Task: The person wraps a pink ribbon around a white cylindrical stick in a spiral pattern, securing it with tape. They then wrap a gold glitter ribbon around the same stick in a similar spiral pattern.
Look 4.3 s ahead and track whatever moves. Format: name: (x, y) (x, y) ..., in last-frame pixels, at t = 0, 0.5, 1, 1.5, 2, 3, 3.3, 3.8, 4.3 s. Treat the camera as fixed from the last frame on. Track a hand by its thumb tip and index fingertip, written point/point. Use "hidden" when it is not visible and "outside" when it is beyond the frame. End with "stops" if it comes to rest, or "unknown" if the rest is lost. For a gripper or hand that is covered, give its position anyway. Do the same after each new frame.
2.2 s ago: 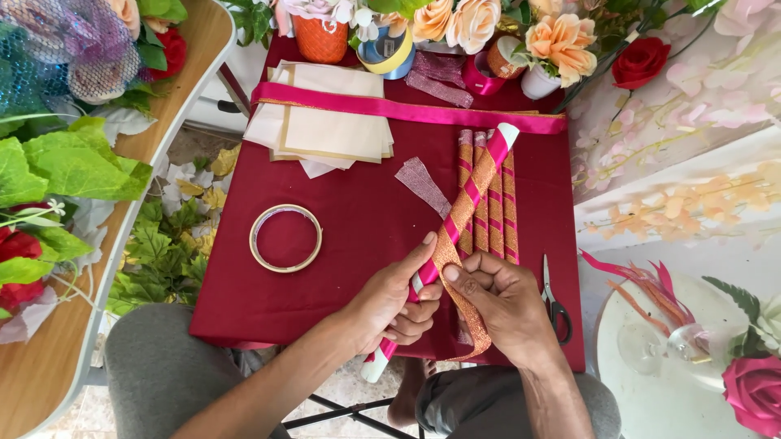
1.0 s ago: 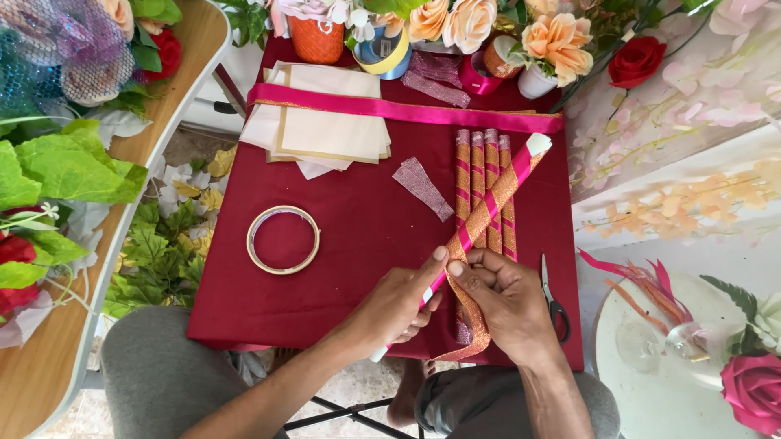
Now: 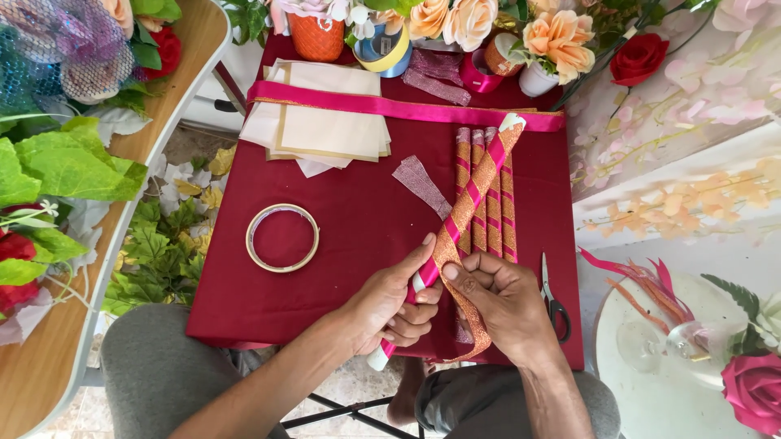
white stick wrapped in pink ribbon: (445, 240) (451, 246) (467, 235) (461, 233) (451, 232) (479, 225) (474, 226) (456, 218) (459, 225)
gold glitter ribbon: (445, 249) (445, 256) (454, 249) (450, 246) (443, 247) (474, 230) (472, 227) (456, 216) (461, 220)
left hand: (430, 236)/(417, 297) (434, 243)/(414, 303) (435, 240)/(431, 309) (436, 242)/(419, 302) (429, 234)/(415, 297) (436, 245)/(432, 314) (441, 250)/(408, 310) (428, 231)/(412, 295) (431, 234)/(414, 300)

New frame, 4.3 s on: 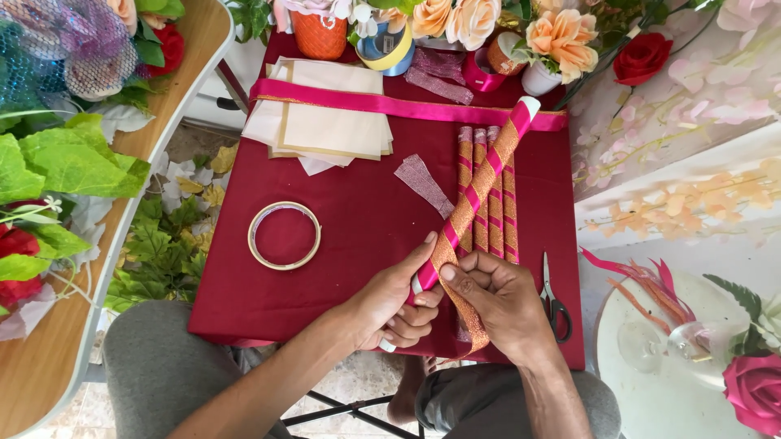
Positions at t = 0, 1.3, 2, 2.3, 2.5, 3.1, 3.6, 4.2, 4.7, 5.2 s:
white stick wrapped in pink ribbon: (460, 223) (461, 209) (460, 216) (471, 215) (473, 216) (484, 208) (464, 199) (472, 206) (484, 206) (488, 205)
left hand: (432, 232)/(414, 298) (428, 232)/(413, 292) (430, 234)/(414, 295) (434, 240)/(412, 300) (436, 242)/(417, 303) (441, 246)/(416, 302) (425, 230)/(414, 289) (433, 234)/(417, 294) (437, 239)/(428, 305) (439, 250)/(406, 301)
right hand: (445, 274)/(444, 284) (444, 270)/(443, 276) (442, 273)/(439, 279) (442, 278)/(430, 273) (442, 280)/(433, 276) (447, 271)/(446, 268) (446, 273)/(441, 281) (443, 276)/(450, 284) (443, 278)/(436, 280) (444, 275)/(440, 275)

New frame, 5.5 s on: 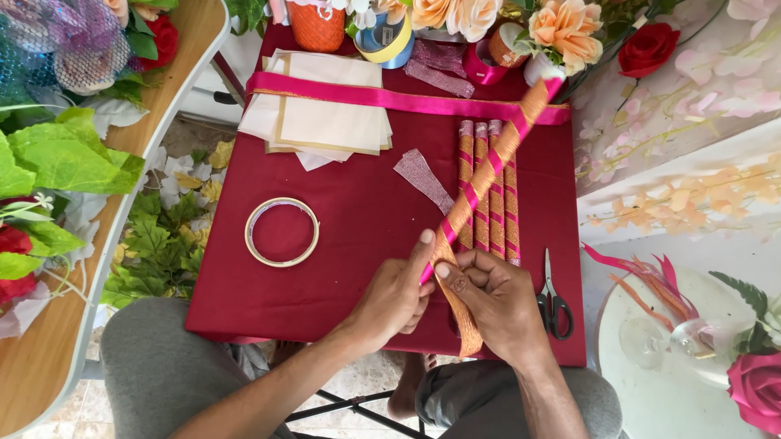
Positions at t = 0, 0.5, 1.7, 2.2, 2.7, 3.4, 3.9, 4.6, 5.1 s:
white stick wrapped in pink ribbon: (476, 191) (475, 189) (493, 190) (474, 175) (478, 182) (512, 173) (498, 175) (482, 168) (501, 173)
gold glitter ribbon: (463, 211) (460, 211) (490, 194) (471, 179) (478, 184) (499, 189) (489, 187) (474, 181) (490, 188)
left hand: (428, 235)/(416, 294) (423, 225)/(409, 290) (436, 246)/(405, 293) (421, 231)/(412, 290) (425, 228)/(410, 292) (425, 232)/(426, 297) (434, 248)/(411, 296) (420, 220)/(409, 287) (433, 233)/(405, 296)
right hand: (442, 272)/(442, 276) (441, 276)/(445, 282) (443, 272)/(447, 274) (443, 270)/(442, 279) (442, 274)/(445, 276) (442, 272)/(446, 283) (442, 268)/(438, 264) (443, 271)/(445, 284) (439, 285)/(442, 300)

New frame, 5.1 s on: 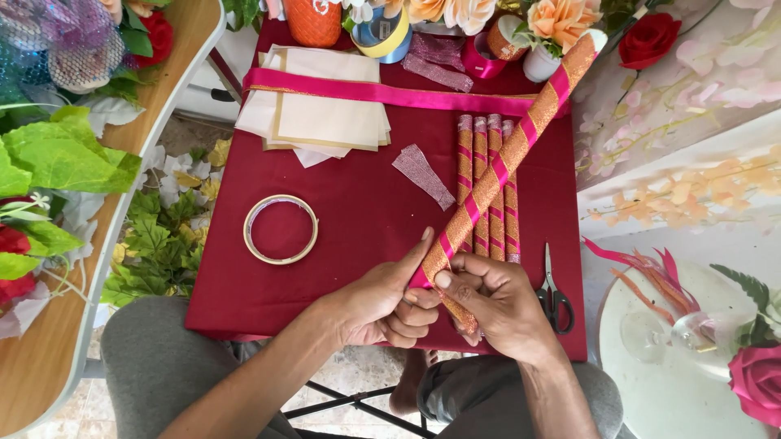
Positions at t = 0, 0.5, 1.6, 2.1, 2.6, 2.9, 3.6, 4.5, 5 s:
white stick wrapped in pink ribbon: (502, 167) (493, 170) (359, 152) (359, 159) (362, 165) (358, 177) (343, 193) (332, 202) (334, 218)
gold glitter ribbon: (491, 183) (479, 194) (363, 157) (363, 164) (365, 169) (361, 181) (347, 196) (345, 210) (339, 221)
left hand: (433, 229)/(405, 292) (427, 237)/(418, 268) (432, 245)/(431, 245) (440, 248)/(440, 225) (443, 251)/(445, 226) (442, 251)/(447, 226) (444, 256)/(438, 241) (449, 266)/(444, 246) (452, 260)/(438, 248)
right hand: (439, 281)/(442, 296) (433, 285)/(431, 285) (477, 243)/(469, 252) (468, 231)/(456, 234) (462, 237)/(452, 267) (472, 238)/(460, 259) (461, 243)/(454, 257) (463, 251)/(457, 265) (458, 254)/(454, 268)

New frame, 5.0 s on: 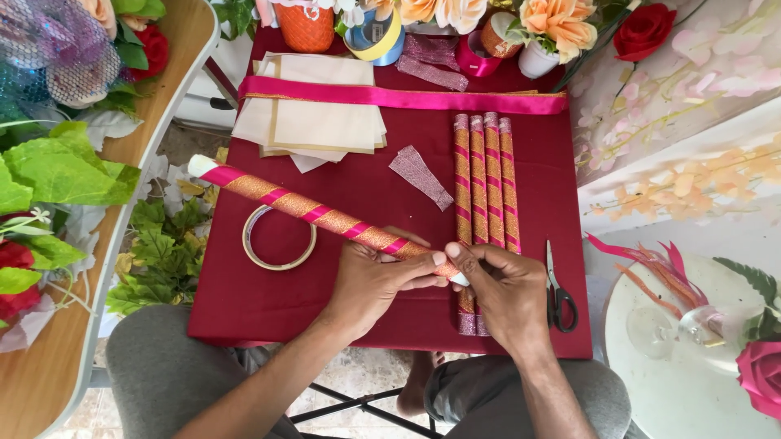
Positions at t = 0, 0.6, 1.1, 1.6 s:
white stick wrapped in pink ribbon: (330, 221) (321, 219) (316, 225) (305, 233)
gold glitter ribbon: (336, 223) (333, 224) (334, 231) (295, 230)
left hand: (448, 259)/(434, 247) (442, 268)/(434, 247) (441, 274)/(431, 252) (442, 277)/(430, 253)

